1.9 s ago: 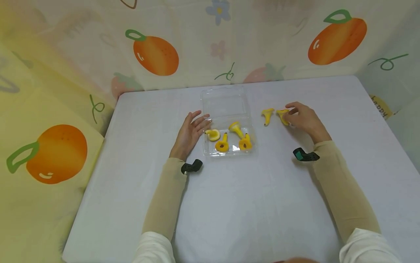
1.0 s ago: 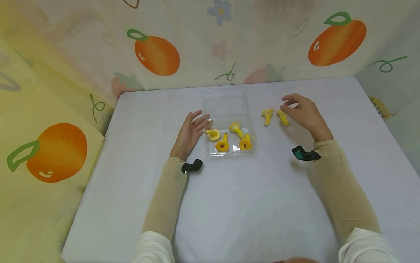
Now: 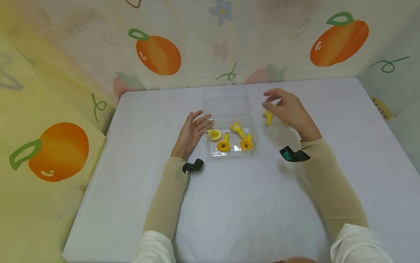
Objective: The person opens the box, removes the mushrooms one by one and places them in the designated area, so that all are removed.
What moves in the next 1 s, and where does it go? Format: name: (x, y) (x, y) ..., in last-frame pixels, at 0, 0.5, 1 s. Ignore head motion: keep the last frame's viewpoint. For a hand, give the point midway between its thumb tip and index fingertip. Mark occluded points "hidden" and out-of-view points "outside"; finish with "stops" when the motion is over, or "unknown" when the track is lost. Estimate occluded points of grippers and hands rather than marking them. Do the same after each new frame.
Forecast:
right hand: (259, 100) (251, 102) (245, 106)

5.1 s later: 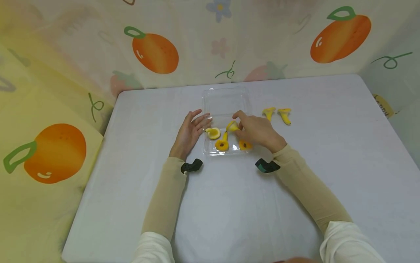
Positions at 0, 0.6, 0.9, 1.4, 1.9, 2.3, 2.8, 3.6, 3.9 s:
pale yellow mushroom: (234, 128) (233, 126) (234, 123) (234, 120) (234, 118) (236, 117) (239, 116) (246, 115) (248, 113)
right hand: (231, 126) (232, 125) (232, 124) (232, 122) (234, 120) (236, 118) (239, 118) (246, 117) (248, 116)

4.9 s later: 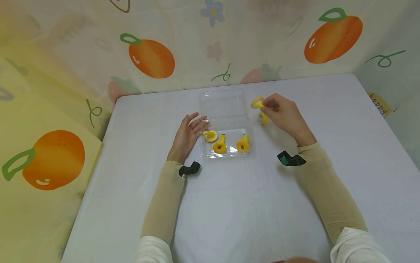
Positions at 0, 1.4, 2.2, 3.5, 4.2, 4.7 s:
pale yellow mushroom: (259, 104) (272, 97) (278, 95) (285, 94) (286, 95) (289, 97)
right hand: (259, 107) (271, 100) (277, 97) (284, 96) (285, 98) (287, 100)

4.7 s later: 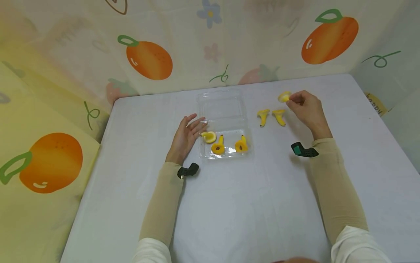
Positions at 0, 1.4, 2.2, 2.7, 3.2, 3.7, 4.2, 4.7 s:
pale yellow mushroom: (286, 98) (292, 107) (291, 112) (291, 112) (291, 112) (291, 112) (291, 112) hidden
right hand: (285, 100) (291, 110) (289, 113) (292, 111) (294, 103) (291, 98) (281, 97) (266, 97)

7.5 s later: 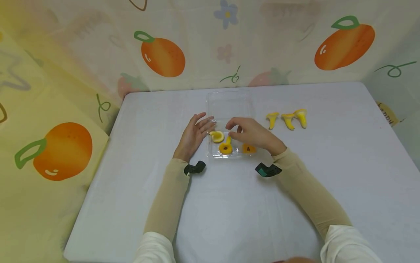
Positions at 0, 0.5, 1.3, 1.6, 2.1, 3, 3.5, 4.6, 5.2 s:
yellow mushroom with dark-centered orange cap: (226, 147) (226, 147) (226, 147) (227, 148) (226, 147) (232, 149) (229, 145) (226, 131) (233, 126)
right hand: (224, 132) (222, 137) (224, 143) (225, 142) (225, 140) (228, 144) (227, 144) (226, 135) (233, 130)

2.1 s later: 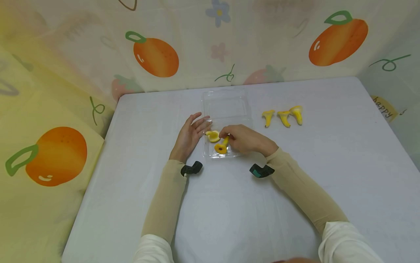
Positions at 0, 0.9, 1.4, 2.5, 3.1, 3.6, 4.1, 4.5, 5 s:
yellow mushroom with dark-centered orange cap: (222, 147) (228, 149) (225, 145) (222, 131) (229, 125) (239, 117) (254, 106) (267, 100) (277, 95)
right hand: (221, 139) (223, 143) (223, 144) (221, 135) (228, 130) (237, 121) (252, 110) (265, 105) (276, 99)

